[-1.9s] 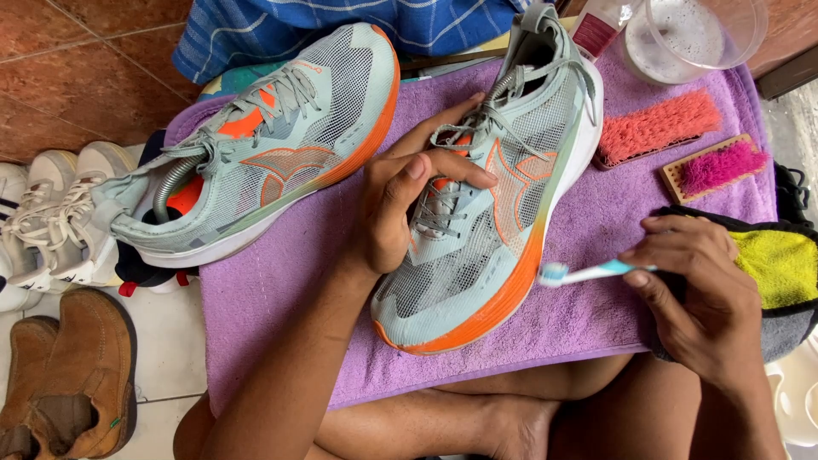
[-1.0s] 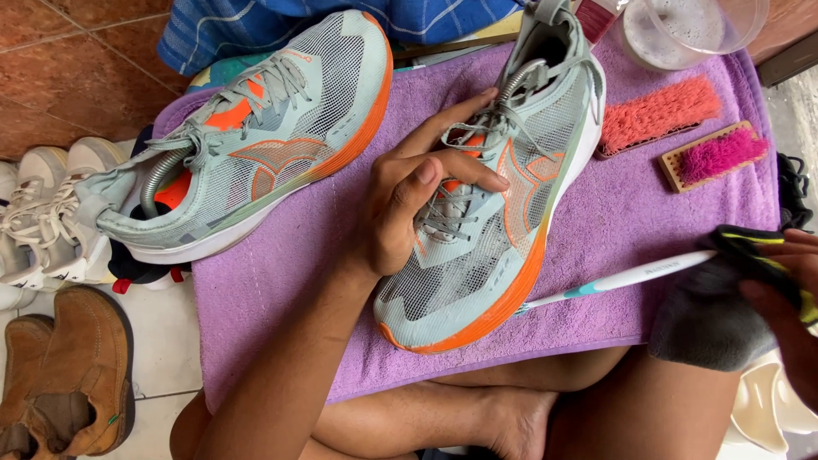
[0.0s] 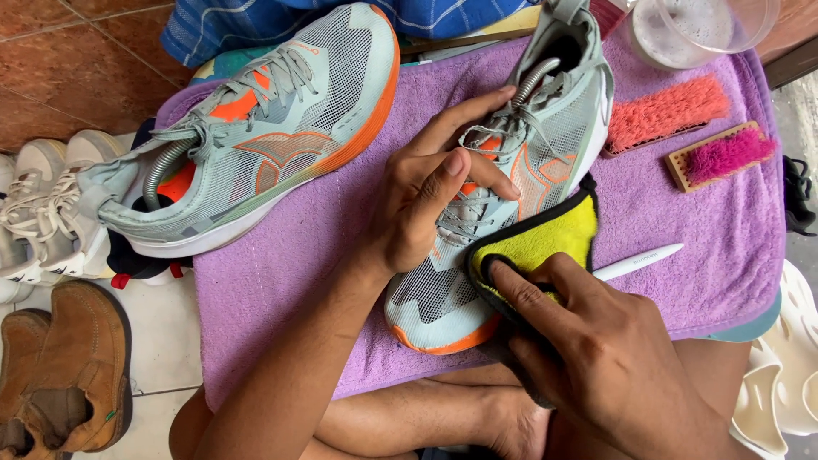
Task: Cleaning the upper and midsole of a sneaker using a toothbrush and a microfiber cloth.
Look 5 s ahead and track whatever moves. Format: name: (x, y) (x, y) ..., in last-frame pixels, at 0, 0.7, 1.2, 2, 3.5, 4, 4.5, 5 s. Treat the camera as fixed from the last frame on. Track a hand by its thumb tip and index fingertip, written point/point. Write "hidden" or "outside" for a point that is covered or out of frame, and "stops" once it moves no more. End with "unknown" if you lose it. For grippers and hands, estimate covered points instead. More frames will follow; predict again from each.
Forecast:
white and teal toothbrush: (613, 271) (613, 271) (613, 271) (613, 271) (613, 271) (599, 290) (667, 240) (634, 190)
yellow and grey microfiber cloth: (537, 262) (536, 278) (535, 269) (544, 272) (725, 258) (750, 245) stops
left hand: (464, 161)/(515, 203) (467, 172)/(517, 212) (457, 169)/(513, 205) (466, 166)/(522, 207) (468, 167)/(526, 205) (511, 205)/(560, 203) (525, 202)/(504, 104) (512, 183)/(497, 102)
right hand: (515, 343)/(489, 275) (506, 370)/(471, 308) (544, 339)/(503, 280) (559, 318)/(527, 263) (768, 254)/(805, 186) (617, 313)/(595, 293) (676, 265)/(636, 259) (641, 222)/(612, 214)

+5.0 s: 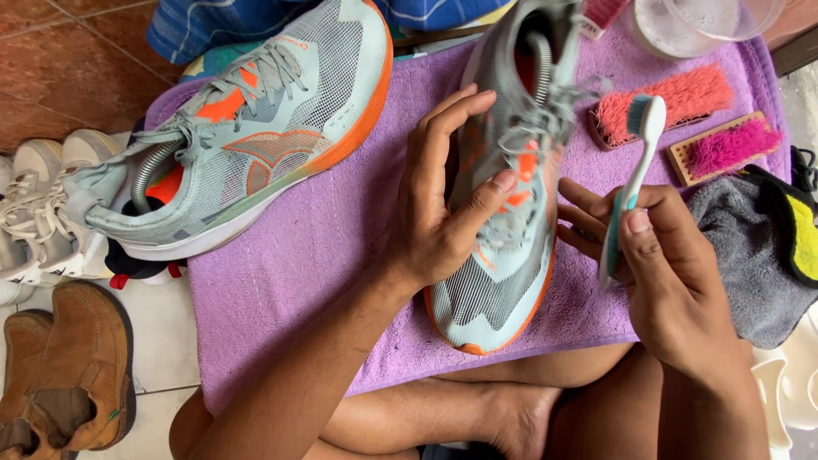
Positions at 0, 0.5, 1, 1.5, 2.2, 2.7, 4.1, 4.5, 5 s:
white and teal toothbrush: (629, 192) (774, 21) (761, 13) (780, 47) (620, 231) (603, 234) (583, 239) (576, 247) (582, 239)
left hand: (506, 183)/(489, 101) (500, 194)/(519, 135) (509, 186)/(507, 173) (513, 186)/(519, 160) (527, 214)/(523, 164) (531, 214)/(526, 165) (522, 202)/(525, 169) (517, 196)/(523, 168) (517, 196)/(522, 169)
right hand: (637, 220)/(608, 212) (814, 40)/(798, 14) (801, 13)/(775, 16) (779, 90)/(777, 65) (588, 232)/(622, 222) (577, 241)/(613, 224) (557, 245)/(612, 217) (553, 250)/(600, 224) (572, 241)/(609, 218)

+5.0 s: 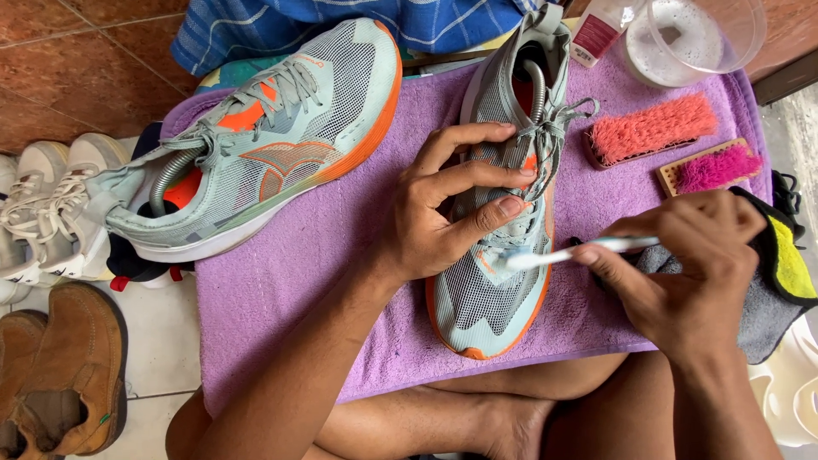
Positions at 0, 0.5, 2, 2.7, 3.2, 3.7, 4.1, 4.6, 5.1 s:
white and teal toothbrush: (585, 249) (607, 233) (588, 241) (579, 243) (571, 248) (564, 261) (584, 237) (587, 247) (580, 254)
left hand: (519, 210)/(525, 185) (521, 214)/(526, 186) (504, 199)/(526, 186) (472, 197)/(525, 185) stops
right hand: (571, 256)/(606, 235) (580, 243)/(608, 227) (570, 249)/(596, 231) (557, 256)/(596, 235) (550, 262)/(585, 241) (540, 279)/(575, 258) (557, 253)/(601, 228) (562, 262)/(599, 237) (556, 268)/(590, 246)

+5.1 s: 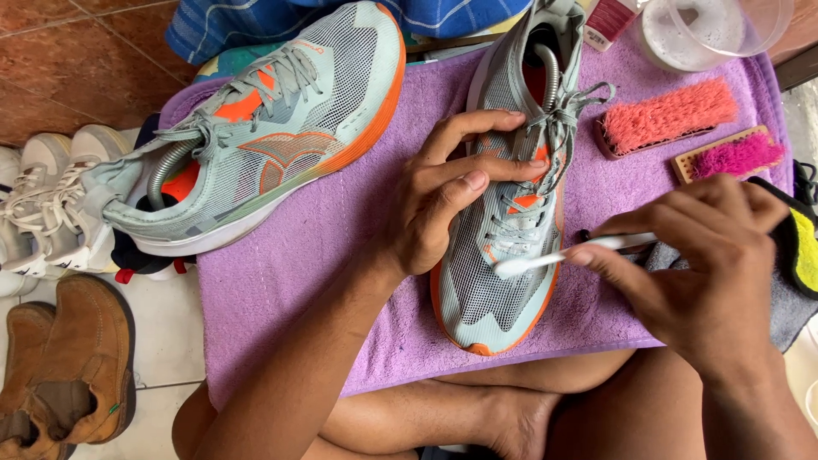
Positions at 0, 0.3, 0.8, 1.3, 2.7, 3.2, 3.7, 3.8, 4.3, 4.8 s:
white and teal toothbrush: (591, 247) (596, 258) (598, 256) (557, 308) (583, 275) (549, 291) (540, 288) (552, 264) (514, 284) (548, 285)
right hand: (565, 261)/(601, 238) (578, 273)/(607, 249) (583, 265)/(602, 246) (549, 338)/(563, 306) (576, 305)/(591, 273) (541, 331)/(563, 291) (534, 321)/(559, 292) (541, 281)/(576, 255) (511, 304)/(546, 279) (548, 314)/(576, 287)

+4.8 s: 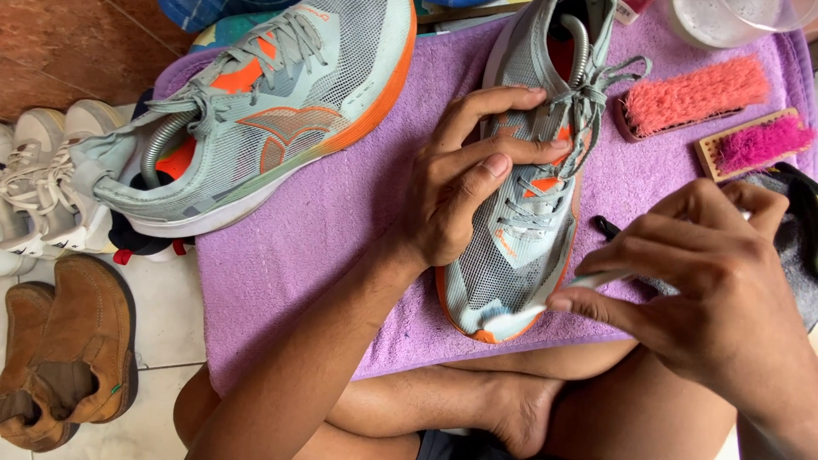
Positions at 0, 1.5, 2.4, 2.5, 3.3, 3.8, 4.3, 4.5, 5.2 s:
grey and orange sneaker: (525, 165) (530, 166) (534, 164) (535, 165) (532, 162) (536, 166) (531, 164) (535, 159) (577, 27)
white and teal toothbrush: (582, 282) (612, 248) (676, 245) stops
yellow and grey microfiber cloth: (786, 243) (786, 243) (737, 245) (737, 245) (665, 258) (585, 273) (574, 268) (572, 307) (654, 207)
left hand: (498, 162)/(559, 153) (495, 164)/(554, 155) (499, 167)/(555, 158) (499, 167)/(557, 156) (499, 164)/(558, 151) (496, 165)/(555, 161) (496, 171)/(552, 158) (496, 166)/(554, 149) (525, 210)/(551, 149)
right hand: (559, 308)/(588, 280) (590, 263)/(610, 239) (712, 296)/(702, 254) (719, 295)/(720, 264) unknown

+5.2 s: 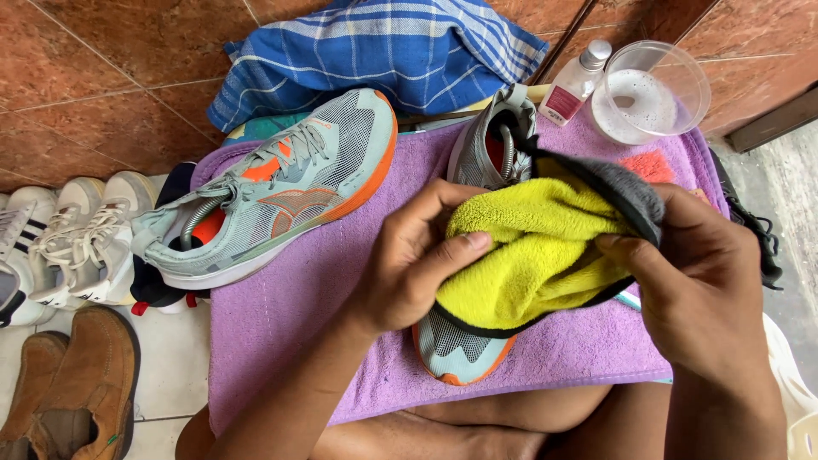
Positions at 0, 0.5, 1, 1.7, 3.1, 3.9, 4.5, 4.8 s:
yellow and grey microfiber cloth: (547, 243) (524, 264) (489, 268) (484, 259) (489, 257) (516, 227) (520, 173) (499, 169)
left hand: (480, 251)/(497, 209) (425, 217)/(411, 166) (397, 244)/(412, 222) (384, 247)/(398, 222) (393, 269)/(398, 233) (280, 228)/(260, 194) (293, 152)/(270, 135) (258, 123)/(233, 89)
right hand: (610, 253)/(607, 204) (617, 269)/(621, 142) (596, 263)/(617, 252) (557, 299)/(574, 274) (548, 314)/(582, 283) (775, 241)/(779, 208) (800, 147)/(748, 139) (801, 120)/(750, 91)

